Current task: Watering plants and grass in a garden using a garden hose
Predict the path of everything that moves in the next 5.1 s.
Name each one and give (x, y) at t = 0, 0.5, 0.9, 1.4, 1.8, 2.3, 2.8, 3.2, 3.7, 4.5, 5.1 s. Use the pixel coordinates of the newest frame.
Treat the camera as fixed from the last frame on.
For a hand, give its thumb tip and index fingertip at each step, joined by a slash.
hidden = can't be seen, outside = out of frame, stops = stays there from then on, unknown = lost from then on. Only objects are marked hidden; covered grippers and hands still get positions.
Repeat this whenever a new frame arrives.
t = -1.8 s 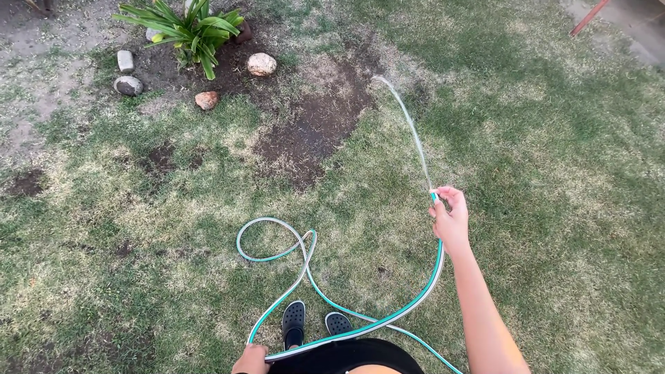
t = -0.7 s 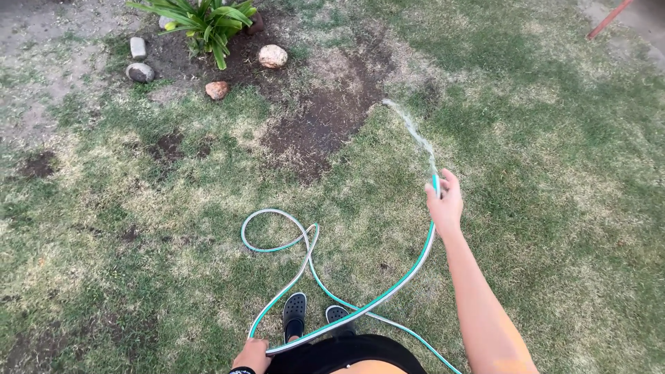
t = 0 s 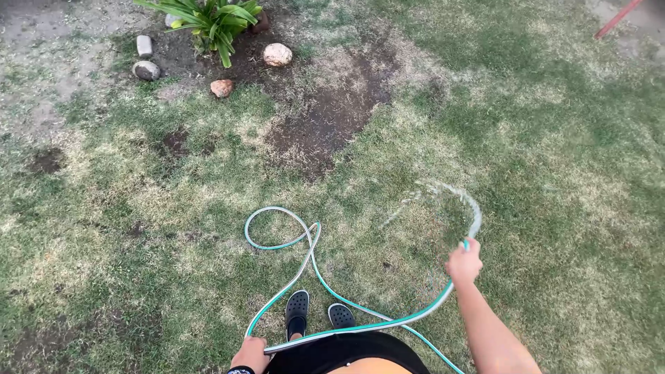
green and white garden hose: (384, 324) (370, 342) (356, 343) (357, 345) (357, 342) (356, 341) (355, 340) (356, 340) (355, 338) (383, 320) (392, 319)
left hand: (266, 355)/(268, 351) (260, 357)/(254, 352) (258, 349)/(250, 340) (254, 336)/(247, 327) (254, 333)/(248, 322) (252, 335)/(248, 324) (251, 335)/(246, 331) (251, 337)/(247, 332) (251, 336)/(248, 331) (268, 334)/(266, 332) (270, 335)/(270, 333)
right hand: (463, 245)/(466, 238) (449, 280)/(447, 272) (446, 300)/(446, 290) (446, 313)/(447, 304) (445, 310)/(445, 302) (440, 309)/(438, 299) (435, 304)/(432, 298) (437, 298)/(435, 289) (433, 287)/(430, 279) (475, 223)/(470, 211) (486, 216)/(483, 203)

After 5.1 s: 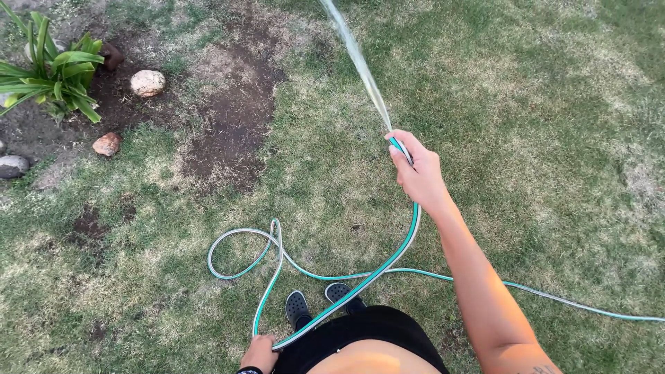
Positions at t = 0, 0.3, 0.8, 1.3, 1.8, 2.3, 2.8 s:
green and white garden hose: (369, 279) (370, 280) (371, 281) (375, 283) (375, 284) (352, 197) (343, 239)
left hand: (278, 352)/(277, 350) (277, 352)/(276, 350) (276, 352)/(276, 349) (275, 353)/(277, 349) (290, 337)/(281, 324) unknown
right hand: (394, 151)/(385, 140) (398, 152)/(390, 142) (400, 154)/(392, 143) (406, 158)/(398, 148) (406, 158)/(398, 150) (378, 142)/(370, 134) (389, 147)/(380, 138)

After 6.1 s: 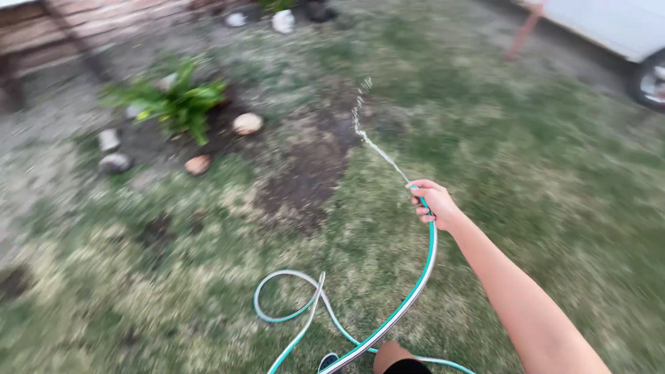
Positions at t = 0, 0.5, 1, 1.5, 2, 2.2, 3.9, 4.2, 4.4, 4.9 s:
green and white garden hose: (390, 322) (395, 295) (411, 239) (400, 189) (413, 184) (414, 194) (409, 233) (410, 220) (409, 220) (405, 233)
right hand: (412, 191)/(408, 186) (409, 162)/(406, 157) (399, 139)/(393, 136) (399, 66)/(394, 56) (413, 68)/(408, 61) (409, 80)/(403, 74) (413, 132)/(405, 127) (411, 133)/(403, 128) (409, 135)/(400, 130) (405, 142)/(399, 137)

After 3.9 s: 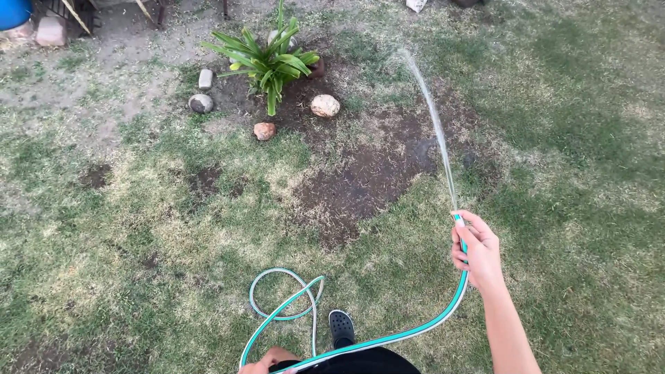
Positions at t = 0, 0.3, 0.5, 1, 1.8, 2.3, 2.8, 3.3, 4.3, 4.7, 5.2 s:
right hand: (459, 225)/(452, 214) (455, 225)/(448, 213) (452, 225)/(444, 214) (447, 228)/(442, 218) (443, 228)/(437, 218) (438, 230)/(432, 219) (438, 232)/(431, 220) (435, 235)/(428, 225) (440, 237)/(434, 229) (435, 240)/(429, 231) (442, 239)/(436, 232)

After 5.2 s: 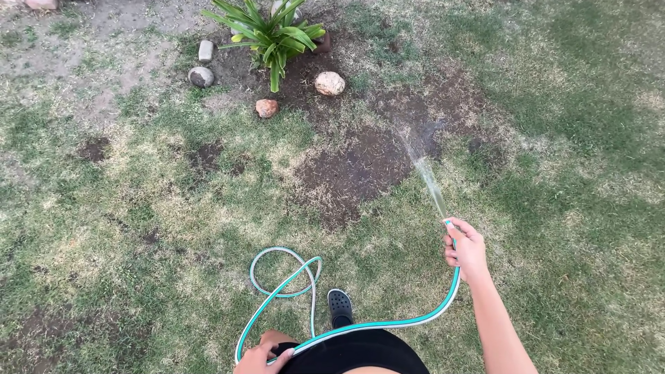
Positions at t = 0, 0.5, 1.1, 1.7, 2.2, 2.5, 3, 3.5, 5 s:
green and white garden hose: (392, 324) (392, 322) (395, 320) (396, 320) (395, 321) (395, 321) (395, 323) (396, 326) (398, 337)
right hand: (449, 227)/(443, 220) (452, 229)/(447, 221) (455, 225)/(451, 217) (451, 224)/(445, 217) (445, 220)/(439, 214) (444, 221)/(437, 212) (441, 223)/(434, 213) (439, 226)/(432, 217) (449, 242)/(443, 236)

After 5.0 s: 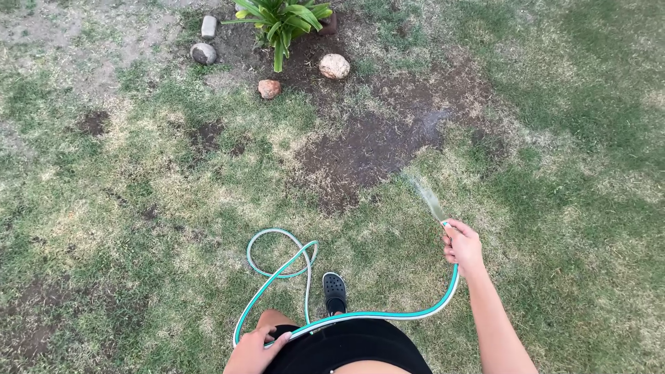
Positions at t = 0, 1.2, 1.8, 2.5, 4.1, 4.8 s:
green and white garden hose: (390, 316) (381, 303) (369, 266) (299, 219) (201, 90) (140, 73)
left hand: (290, 334)/(277, 331) (290, 337)/(276, 336) (286, 317)/(282, 315) (268, 289)/(265, 300) (177, 185)/(176, 186) (108, 154)/(103, 154)
right hand: (446, 226)/(441, 221) (405, 209)/(397, 205) (377, 172)/(372, 169) (278, 93)/(274, 94) outside/(150, 0) outside

